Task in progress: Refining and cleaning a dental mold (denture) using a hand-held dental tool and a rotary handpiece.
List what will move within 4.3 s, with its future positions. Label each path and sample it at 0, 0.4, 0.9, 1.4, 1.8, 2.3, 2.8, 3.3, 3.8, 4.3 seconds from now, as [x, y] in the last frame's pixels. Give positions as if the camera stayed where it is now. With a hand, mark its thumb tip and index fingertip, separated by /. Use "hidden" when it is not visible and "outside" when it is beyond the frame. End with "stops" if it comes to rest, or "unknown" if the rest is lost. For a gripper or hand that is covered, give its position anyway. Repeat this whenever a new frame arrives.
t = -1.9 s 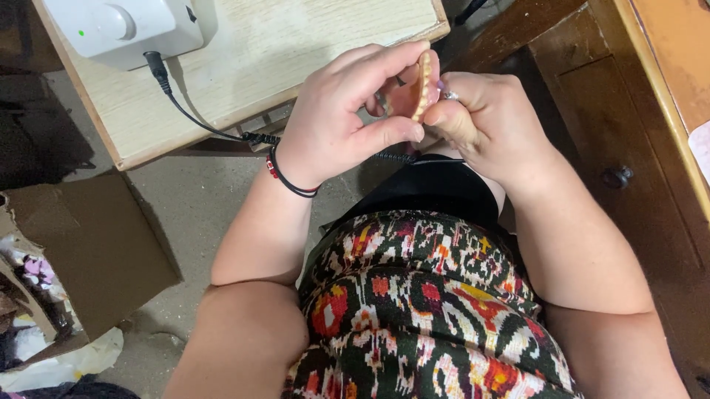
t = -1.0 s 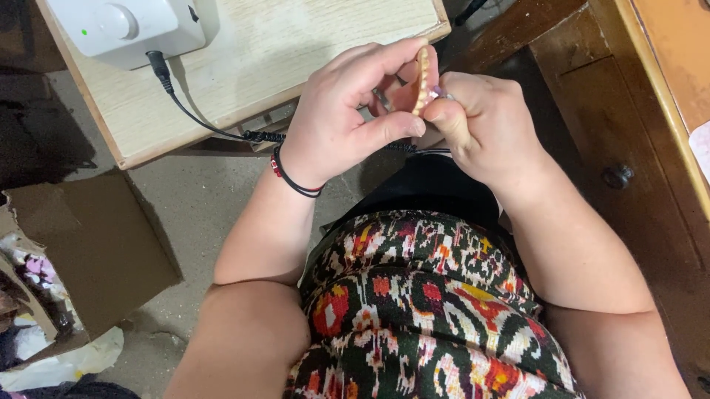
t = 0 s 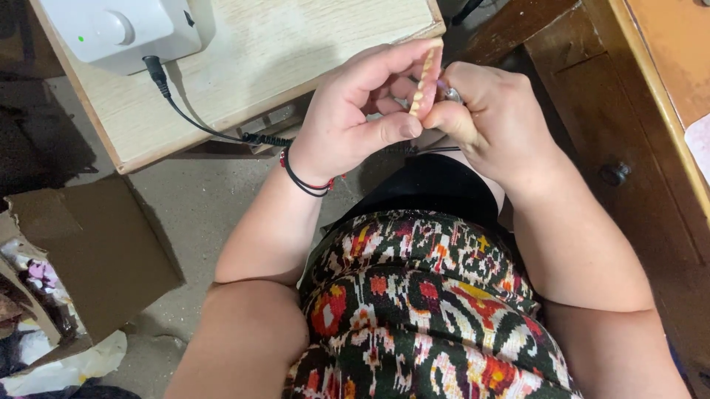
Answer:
pink upper denture: [424, 84] [423, 85] [421, 82] [414, 85] [415, 84] [429, 102] [428, 105] [418, 100] [412, 109] [404, 109]
rotary handpiece with purple bit: [453, 94] [449, 98] [463, 106] [450, 113] [449, 112] [468, 113] [462, 108] [456, 111] [461, 106] [452, 105]
left hand: [426, 126]/[433, 46] [425, 123]/[432, 51] [436, 128]/[419, 42] [430, 115]/[413, 60] [425, 114]/[415, 52] [440, 142]/[440, 57] [436, 143]/[443, 62] [430, 140]/[430, 57] [417, 127]/[424, 63] [401, 118]/[418, 65]
right hand: [429, 121]/[434, 110] [432, 121]/[441, 117] [445, 125]/[452, 136] [428, 133]/[462, 135] [424, 129]/[464, 131] [445, 147]/[461, 116] [443, 142]/[440, 120] [434, 133]/[458, 123] [428, 128]/[469, 114] [425, 126]/[475, 120]

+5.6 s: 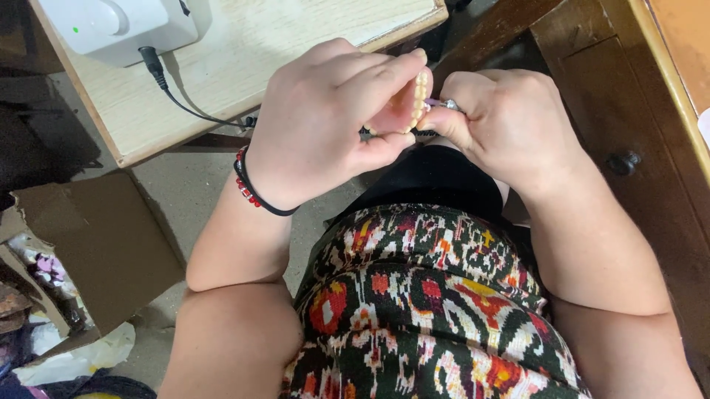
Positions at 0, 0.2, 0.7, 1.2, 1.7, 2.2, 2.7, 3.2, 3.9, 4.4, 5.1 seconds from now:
pink upper denture: [404, 105] [406, 105] [403, 97] [401, 98] [401, 99] [398, 95] [404, 94] [403, 92] [402, 89] [404, 90] [399, 89]
left hand: [402, 117]/[418, 65] [402, 108]/[421, 59] [408, 119]/[419, 52] [402, 113]/[421, 59] [403, 120]/[414, 66] [402, 119]/[394, 91] [397, 107]/[413, 68] [396, 110]/[410, 72] [405, 108]/[417, 43] stops

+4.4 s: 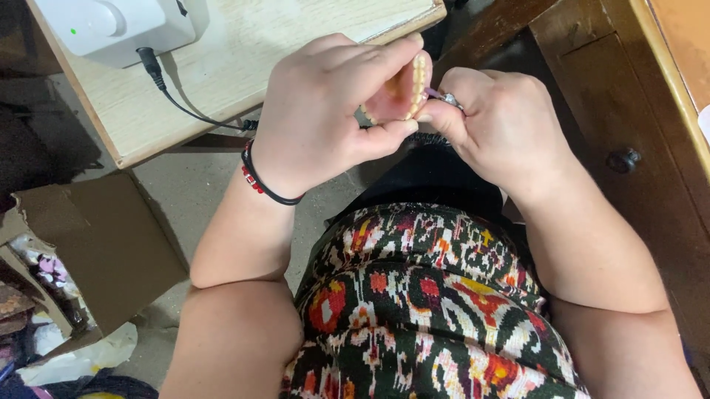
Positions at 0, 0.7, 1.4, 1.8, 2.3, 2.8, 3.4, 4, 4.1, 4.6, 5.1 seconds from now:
pink upper denture: [401, 90] [395, 88] [394, 86] [404, 87] [407, 89] [412, 88] [422, 88] [407, 87] [410, 91] [420, 92] [447, 103]
rotary handpiece with purple bit: [449, 99] [445, 99] [443, 99] [453, 95] [450, 99] [451, 104] [454, 100] [525, 71] [528, 69] [520, 77] [477, 112]
left hand: [412, 112]/[418, 44] [411, 115]/[414, 47] [409, 116]/[413, 52] [411, 119]/[421, 47] [414, 119]/[426, 51] [417, 120]/[426, 48] [424, 120]/[435, 49] [372, 72]/[441, 42] [373, 72]/[443, 47] [393, 91]/[447, 47] [448, 158]/[451, 51]
right hand: [421, 114]/[464, 119] [417, 110]/[460, 113] [417, 107]/[460, 111] [426, 114]/[457, 113] [427, 115]/[455, 119] [428, 113]/[462, 111] [435, 116]/[443, 113] [506, 68]/[493, 102] [509, 68]/[495, 101] [498, 82]/[489, 104] [460, 142]/[451, 107]

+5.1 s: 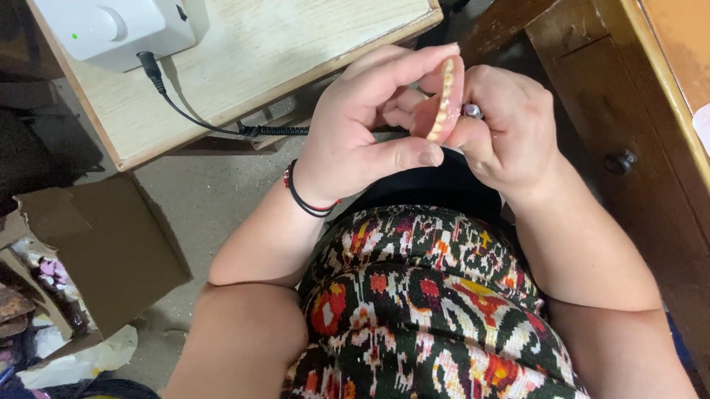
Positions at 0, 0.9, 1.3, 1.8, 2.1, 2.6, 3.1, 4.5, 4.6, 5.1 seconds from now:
pink upper denture: [442, 102] [430, 97] [420, 91] [411, 87] [412, 88] [411, 87] [410, 87] [409, 88] [409, 88] [416, 86]
rotary handpiece with purple bit: [473, 111] [465, 112] [463, 103] [467, 100] [462, 100] [459, 101] [455, 102] [455, 103] [455, 104] [461, 96]
left hand: [444, 157]/[446, 51] [443, 144]/[435, 49] [437, 139]/[427, 47] [433, 126]/[418, 41] [441, 117]/[422, 46] [445, 112]/[421, 56] [448, 115]/[413, 85] [430, 128]/[423, 50] [429, 129]/[423, 51] [431, 127]/[428, 44]
right hand: [456, 141]/[447, 107] [446, 134]/[467, 119] [441, 126]/[465, 112] [434, 117]/[466, 105] [431, 115]/[472, 108] [432, 112]/[474, 114] [429, 113]/[473, 114] [428, 116]/[467, 114] [429, 115]/[468, 114] [437, 118]/[461, 105]

